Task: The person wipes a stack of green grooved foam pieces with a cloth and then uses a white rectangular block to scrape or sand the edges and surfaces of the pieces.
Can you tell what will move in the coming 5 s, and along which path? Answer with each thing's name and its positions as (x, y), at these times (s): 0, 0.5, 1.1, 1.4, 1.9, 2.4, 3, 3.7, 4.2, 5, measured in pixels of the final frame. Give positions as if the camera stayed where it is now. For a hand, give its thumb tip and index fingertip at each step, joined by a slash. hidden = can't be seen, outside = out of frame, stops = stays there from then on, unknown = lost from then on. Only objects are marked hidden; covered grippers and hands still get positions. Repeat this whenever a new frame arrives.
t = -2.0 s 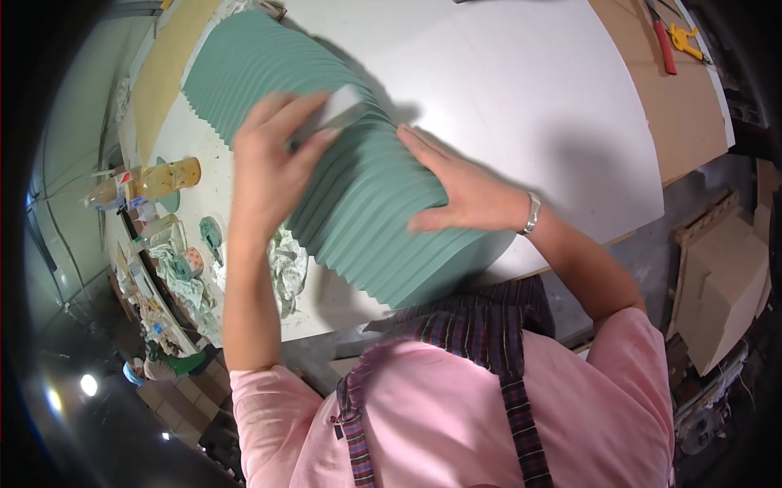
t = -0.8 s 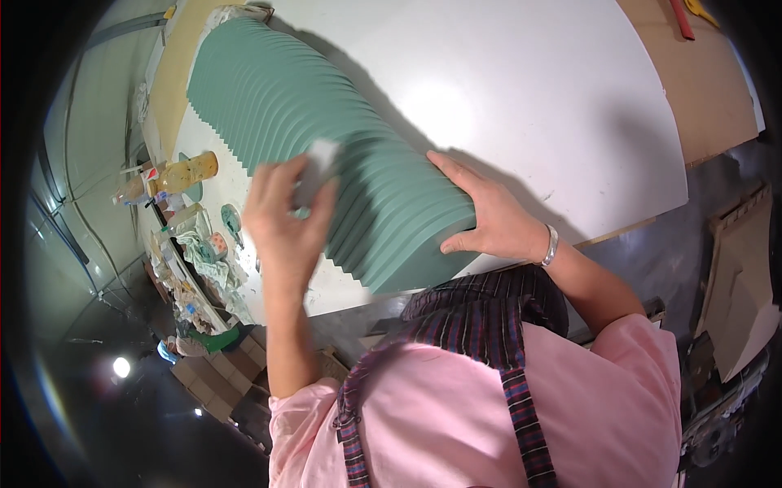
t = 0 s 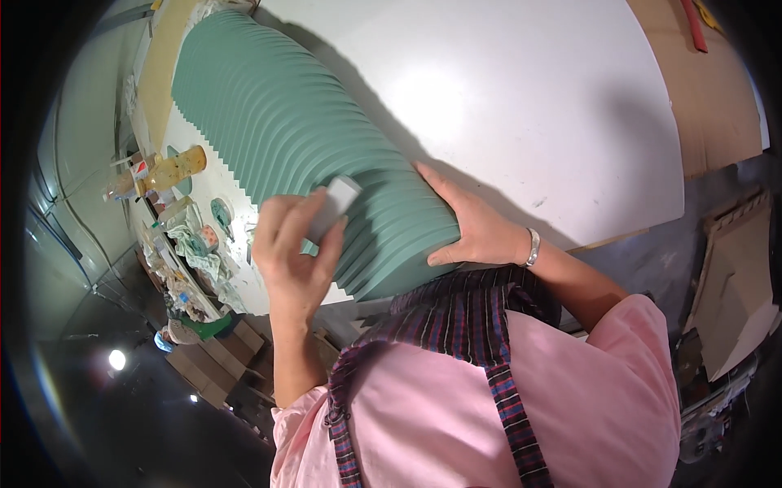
white rectangular sanding block: (331, 207) (320, 230) (437, 177) (414, 154) (289, 125) (233, 128) (228, 111) (198, 98) (256, 51) (192, 70)
long stack of green foam pieces: (318, 154) (312, 155) (316, 148) (306, 141) (319, 149) (314, 154) (299, 156) (288, 143) (287, 134) hidden
left hand: (326, 223)/(311, 196) (327, 243)/(313, 217) (407, 197)/(427, 166) (393, 186)/(402, 149) (278, 132)/(262, 116) (242, 136)/(231, 112) (233, 127)/(224, 111) (212, 101)/(198, 96) (239, 59)/(228, 52) (207, 74)/(200, 58)
right hand: (429, 265)/(421, 163) (432, 268)/(420, 164) (433, 263)/(434, 190) (436, 263)/(431, 182) (440, 263)/(437, 184) (443, 258)/(444, 183) (410, 260)/(418, 177) (394, 255)/(425, 191) (395, 258)/(431, 193) unknown

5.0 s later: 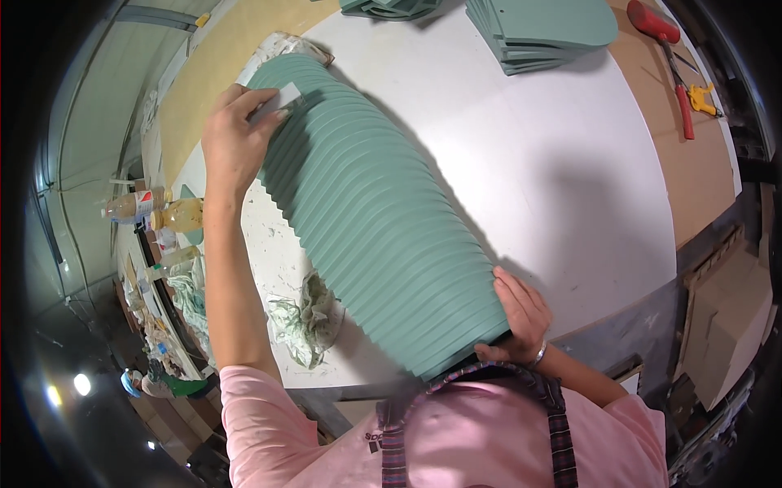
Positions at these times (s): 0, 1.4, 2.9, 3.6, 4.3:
white rectangular sanding block: (276, 102) (416, 172) (387, 245) (376, 296) (321, 293)
long stack of green foam pieces: hidden (377, 216) (383, 222) (391, 237) (386, 240)
left hand: (292, 115)/(289, 93) (390, 173)/(413, 148) (366, 259)/(377, 230) (359, 303)/(374, 280) (335, 305)/(317, 284)

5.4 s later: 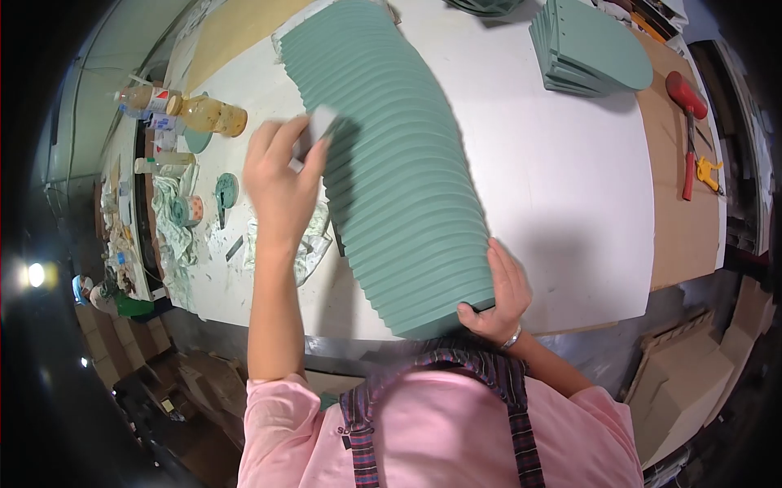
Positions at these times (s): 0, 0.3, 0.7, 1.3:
white rectangular sanding block: (315, 129) (325, 125) (332, 121) (378, 89)
left hand: (320, 143)/(311, 126) (315, 135)/(323, 114) (320, 131)/(331, 107) (362, 98)/(380, 77)

